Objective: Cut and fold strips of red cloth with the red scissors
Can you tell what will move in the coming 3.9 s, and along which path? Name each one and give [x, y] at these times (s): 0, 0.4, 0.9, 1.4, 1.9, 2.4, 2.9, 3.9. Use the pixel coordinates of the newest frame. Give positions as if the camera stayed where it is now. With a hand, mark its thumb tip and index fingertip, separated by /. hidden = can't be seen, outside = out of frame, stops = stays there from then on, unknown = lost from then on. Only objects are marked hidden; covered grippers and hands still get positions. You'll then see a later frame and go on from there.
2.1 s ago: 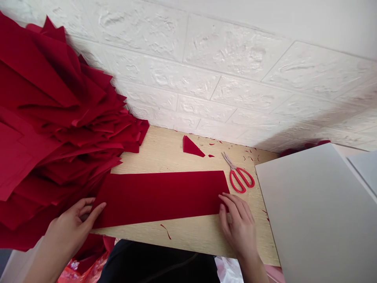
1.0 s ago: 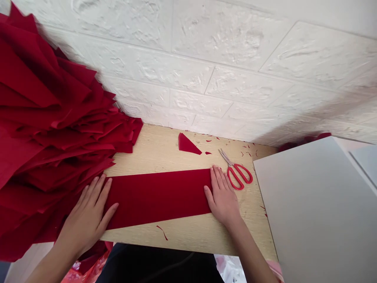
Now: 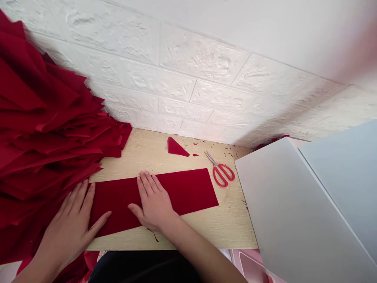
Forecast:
right hand: [126, 206]/[135, 177] [190, 184]/[193, 166] [201, 180]/[205, 165] [200, 181]/[206, 165] [201, 181]/[206, 165] [201, 181]/[205, 166] [175, 198]/[179, 174] [189, 189]/[193, 171]

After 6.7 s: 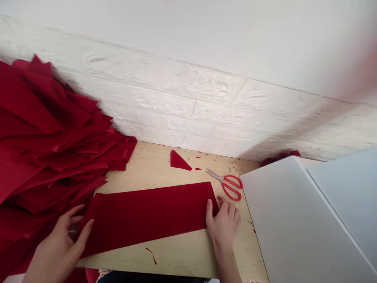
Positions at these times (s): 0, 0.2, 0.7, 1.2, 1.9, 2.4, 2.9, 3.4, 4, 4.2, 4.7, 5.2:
long red cloth strip: [154, 213] [156, 209] [174, 186] [172, 185] [172, 182] [170, 186] [170, 191] stops
left hand: [88, 220]/[83, 208] [99, 212]/[94, 208] [123, 178]/[121, 168] [140, 199]/[148, 192] [128, 193]/[140, 189] unknown
right hand: [211, 200]/[219, 197] [212, 198]/[213, 201] [221, 188]/[227, 184] [193, 203]/[195, 193] [212, 199]/[206, 194] [216, 199]/[214, 202] [216, 192]/[215, 196] [218, 191]/[218, 191] [217, 190]/[220, 193] [217, 190]/[220, 193] [218, 189]/[221, 192] [222, 190]/[221, 190]

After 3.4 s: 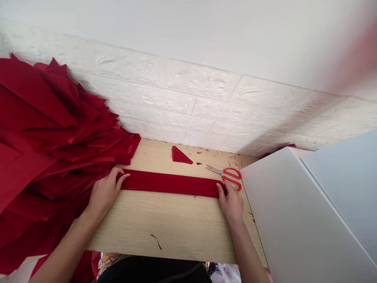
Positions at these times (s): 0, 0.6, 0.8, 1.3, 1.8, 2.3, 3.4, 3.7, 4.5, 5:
left hand: [126, 175]/[122, 175] [128, 171]/[122, 173] [128, 170]/[121, 176] [127, 169]/[118, 175] [127, 170]/[120, 175] [126, 171]/[120, 175] [124, 169]/[119, 170] [122, 168]/[118, 170] [122, 165]/[118, 166] [170, 189]/[173, 175]
right hand: [219, 183]/[219, 185] [218, 184]/[221, 186] [218, 183]/[221, 187] [219, 182]/[222, 185] [222, 183]/[222, 184] [223, 182]/[222, 181] [222, 182]/[222, 181] [225, 182]/[224, 178] [223, 183]/[218, 182] [224, 183]/[219, 183]

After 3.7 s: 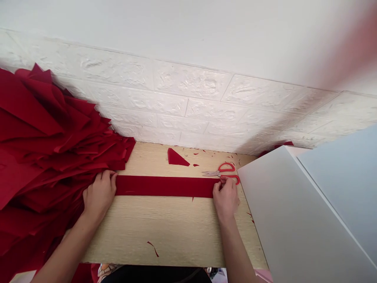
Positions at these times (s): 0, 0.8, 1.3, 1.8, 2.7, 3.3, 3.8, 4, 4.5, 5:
left hand: [115, 174]/[111, 176] [115, 171]/[112, 171] [165, 194]/[168, 179] [141, 185]/[141, 169] [128, 187]/[132, 186] [126, 187]/[132, 185] [130, 188]/[130, 192] [122, 215]/[129, 211] [166, 196]/[168, 177] [167, 196]/[169, 178]

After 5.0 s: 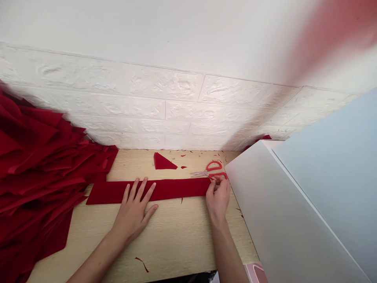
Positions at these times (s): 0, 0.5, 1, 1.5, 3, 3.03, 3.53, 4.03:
long red cloth strip: [155, 189] [154, 190] [154, 190] [154, 190] [155, 190] [155, 190] [156, 192] [152, 202]
left hand: [155, 204]/[155, 184] [154, 204]/[154, 184] [154, 204]/[154, 184] [154, 204]/[154, 184] [155, 202]/[151, 183] [155, 200]/[151, 183] [155, 184]/[149, 184] [146, 193]/[136, 196]
right hand: [213, 182]/[212, 179] [209, 183]/[211, 186] [208, 182]/[210, 187] [208, 180]/[208, 186] [210, 183]/[209, 183] [210, 184]/[209, 183] [210, 183]/[210, 183] [208, 183]/[207, 182]

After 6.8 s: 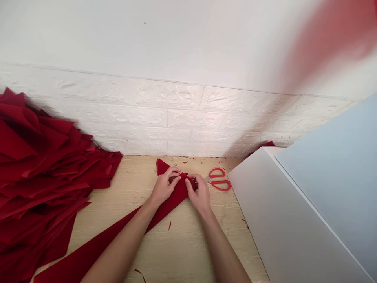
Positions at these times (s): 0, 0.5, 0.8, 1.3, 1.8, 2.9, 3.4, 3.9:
left hand: [179, 176]/[179, 173] [178, 176]/[178, 174] [179, 178]/[180, 175] [177, 175]/[177, 173] [191, 196]/[194, 199] [182, 178]/[185, 176] [184, 179]/[182, 178] [180, 176]/[175, 182]
right hand: [188, 179]/[187, 179] [200, 179]/[198, 181] [185, 181]/[188, 176] [198, 175]/[193, 177] [191, 184]/[191, 185] [192, 181]/[194, 176] [188, 182]/[192, 178] [183, 186]/[187, 184]

